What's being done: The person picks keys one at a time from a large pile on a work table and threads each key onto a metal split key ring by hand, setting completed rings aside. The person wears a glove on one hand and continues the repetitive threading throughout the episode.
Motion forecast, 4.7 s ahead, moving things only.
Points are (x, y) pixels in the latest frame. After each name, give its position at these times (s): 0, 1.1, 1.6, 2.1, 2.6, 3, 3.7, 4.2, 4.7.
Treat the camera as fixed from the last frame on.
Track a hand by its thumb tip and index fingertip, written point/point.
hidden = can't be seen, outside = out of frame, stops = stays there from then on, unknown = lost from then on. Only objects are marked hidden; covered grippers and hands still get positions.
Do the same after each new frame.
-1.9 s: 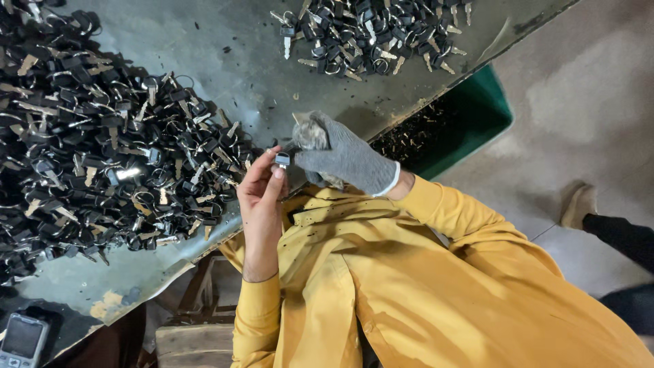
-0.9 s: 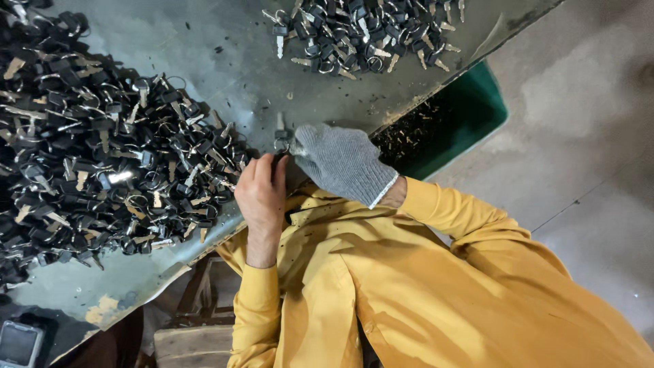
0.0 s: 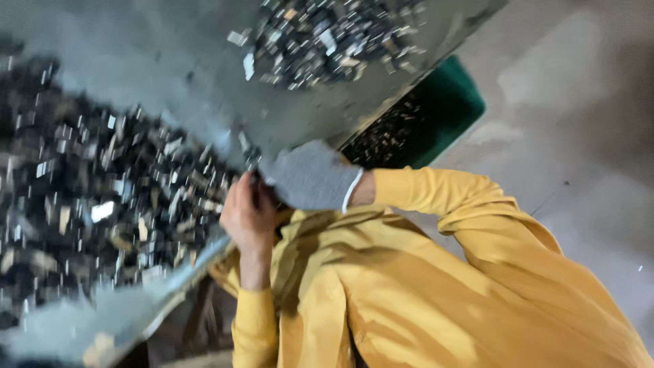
cloth-wrapped trimming knife: (268, 170) (249, 170) (256, 147) (260, 103) (247, 162) (252, 158) (260, 154) (265, 166) (272, 167)
black-headed keys on a ring: (251, 158) (233, 171) (244, 161) (257, 135) (273, 105) stops
black-headed keys on a ring: hidden hidden hidden (214, 151) (237, 172) (240, 175) (257, 173) (262, 177) (261, 165)
left hand: (258, 184)/(247, 171) (228, 179)/(220, 159) (249, 172)/(242, 151) (225, 172)/(220, 152) (242, 179)/(232, 161) (239, 182)/(230, 168) (263, 183)/(252, 171) (269, 184)/(250, 163) (255, 180)/(246, 173)
right hand: (276, 183)/(283, 170) (271, 182)/(273, 165) (264, 168)/(265, 146) (253, 125)/(259, 94) (245, 186)/(232, 152) (257, 177)/(244, 146) (264, 178)/(257, 147) (265, 187)/(258, 161) (283, 178)/(274, 157)

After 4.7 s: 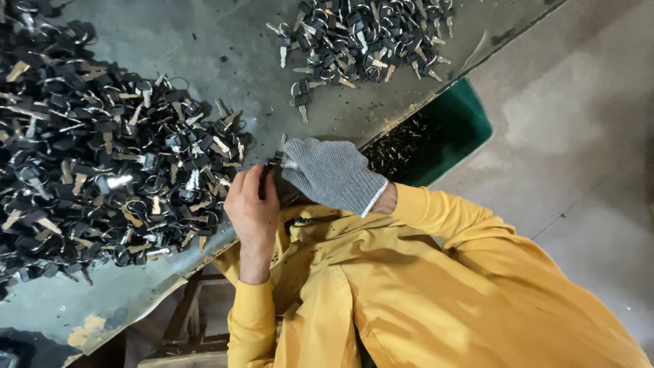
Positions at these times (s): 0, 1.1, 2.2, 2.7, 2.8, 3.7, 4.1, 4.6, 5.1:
cloth-wrapped trimming knife: (287, 162) hidden hidden (283, 178) (286, 173) (291, 154) (292, 163) (280, 162) (287, 158)
left hand: (268, 173)/(260, 164) (267, 181)/(264, 170) (268, 185)/(265, 170) (269, 180)/(259, 160) (266, 178)/(264, 156) (282, 176)/(276, 166) (273, 169)/(264, 160) (267, 174)/(260, 165) (264, 171)/(261, 163)
right hand: (297, 173)/(290, 152) (290, 184)/(285, 164) (290, 191)/(288, 170) (285, 190)/(288, 170) (283, 183)/(285, 166) (289, 166)/(298, 148) (292, 172)/(298, 155) (282, 176)/(286, 156) (291, 170)/(294, 147)

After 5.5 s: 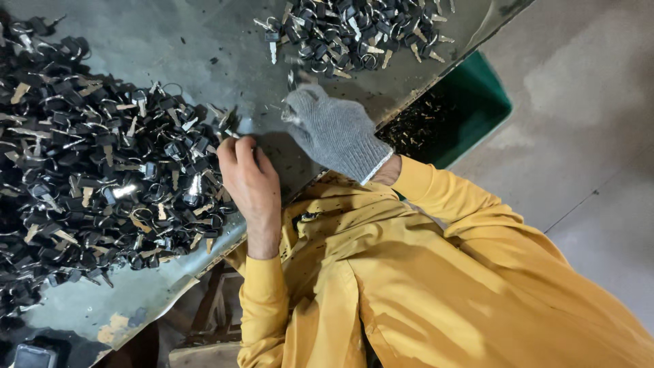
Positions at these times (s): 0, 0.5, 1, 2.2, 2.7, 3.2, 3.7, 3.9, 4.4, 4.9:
cloth-wrapped trimming knife: (289, 114) (281, 130) (281, 161) (297, 138) (291, 145) (285, 152) (279, 159) stops
black-headed keys on a ring: (297, 80) (315, 87) stops
black-headed keys on a ring: (229, 129) (259, 163) (272, 165) (275, 158) (267, 144) (266, 145) (260, 147) (267, 147) (266, 147) (262, 153)
left hand: (257, 148)/(249, 136) (269, 179)/(268, 154) (269, 176)/(266, 164) (273, 166)/(267, 161) (267, 172)/(264, 157) (268, 170)/(264, 163) (262, 169)/(256, 164) (265, 170)/(259, 162) (266, 171)/(257, 149) (266, 168)/(252, 150)
right hand: (293, 140)/(295, 112) (287, 153)/(287, 127) (285, 175)/(283, 152) (292, 154)/(287, 123) (286, 176)/(281, 151) (284, 173)/(286, 152) (283, 175)/(290, 154) (281, 179)/(291, 158) (288, 177)/(295, 156) (279, 171)/(290, 155)

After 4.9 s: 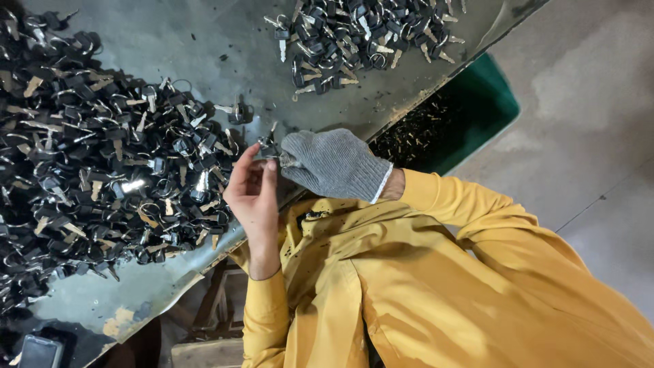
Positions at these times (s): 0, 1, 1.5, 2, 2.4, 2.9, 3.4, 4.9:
cloth-wrapped trimming knife: (288, 159) (290, 119) (289, 150) (286, 153) (288, 153) (289, 154) (289, 159) (288, 166)
black-headed keys on a ring: (269, 150) (283, 108) (292, 84) stops
black-headed keys on a ring: (238, 112) (256, 127) (278, 144) (277, 142) (276, 139) (274, 141) (270, 153) (269, 145)
left hand: (272, 165)/(258, 148) (260, 134)/(253, 117) (272, 161)/(265, 153) (273, 164)/(268, 157) (267, 162)/(262, 153) (270, 170)/(265, 148) stops
right hand: (285, 169)/(296, 153) (290, 133)/(285, 105) (293, 169)/(291, 145) (290, 173)/(292, 154) (290, 177)/(297, 161) (292, 167)/(301, 152) (286, 171)/(296, 152) (292, 173)/(290, 149)

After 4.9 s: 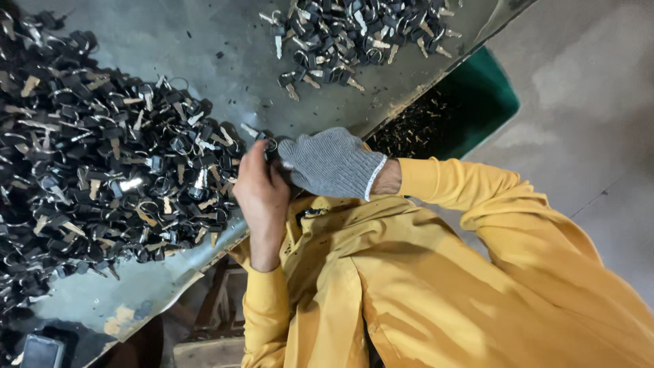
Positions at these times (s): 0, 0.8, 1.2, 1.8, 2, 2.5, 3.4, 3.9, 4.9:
cloth-wrapped trimming knife: (286, 164) (285, 159) (288, 125) (283, 117) (283, 123) (283, 146) (276, 149) (283, 141) (297, 124)
black-headed keys on a ring: (267, 143) (269, 142) (275, 123) hidden hidden hidden hidden hidden hidden
black-headed keys on a ring: hidden hidden (232, 141) (229, 146) (249, 147) (269, 150) (270, 140) (271, 134) (280, 147)
left hand: (271, 166)/(264, 144) (275, 166)/(270, 151) (243, 167)/(241, 138) (242, 161)/(243, 142) (244, 152)/(241, 136) (273, 157)/(268, 142) (264, 160)/(256, 147) (263, 161)/(260, 139) (277, 156)/(269, 142)
right hand: (291, 171)/(289, 147) (290, 173)/(289, 148) (293, 143)/(291, 114) (282, 139)/(279, 103) (282, 140)/(280, 102) (282, 157)/(277, 131) (277, 165)/(277, 142) (282, 169)/(286, 150) (303, 136)/(302, 111)

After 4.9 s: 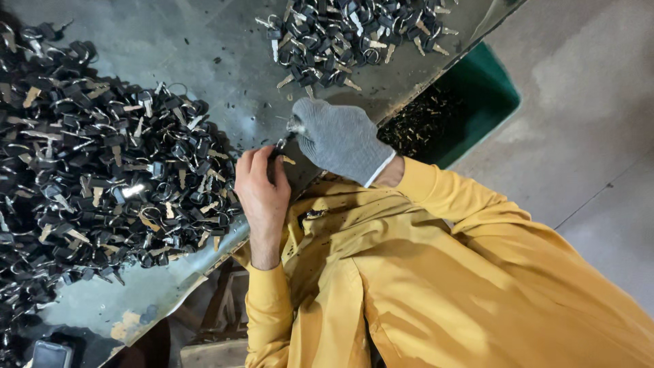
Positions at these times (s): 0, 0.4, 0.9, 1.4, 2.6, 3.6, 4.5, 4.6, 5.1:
cloth-wrapped trimming knife: (296, 126) (286, 157) (283, 154) hidden hidden hidden (273, 140) (288, 103) (282, 154)
black-headed keys on a ring: (280, 149) (271, 147) (263, 144) (267, 136) (260, 138) (258, 135) (277, 112) (280, 108) (292, 94)
black-headed keys on a ring: hidden hidden hidden hidden hidden hidden (230, 168) (251, 159) (268, 145)
left hand: (277, 158)/(269, 145) (268, 158)/(259, 156) (266, 163)/(256, 157) (264, 165)/(261, 155) (265, 168)/(261, 150) (260, 166)/(256, 145) (250, 168)/(231, 151) (267, 167)/(252, 149) (269, 166)/(262, 155)
right hand: (302, 138)/(301, 113) (297, 165)/(292, 144) (291, 165)/(287, 146) (283, 173)/(281, 156) (282, 171)/(288, 157) (270, 171)/(282, 160) (277, 150)/(273, 124) (286, 133)/(286, 108) (287, 170)/(289, 147)

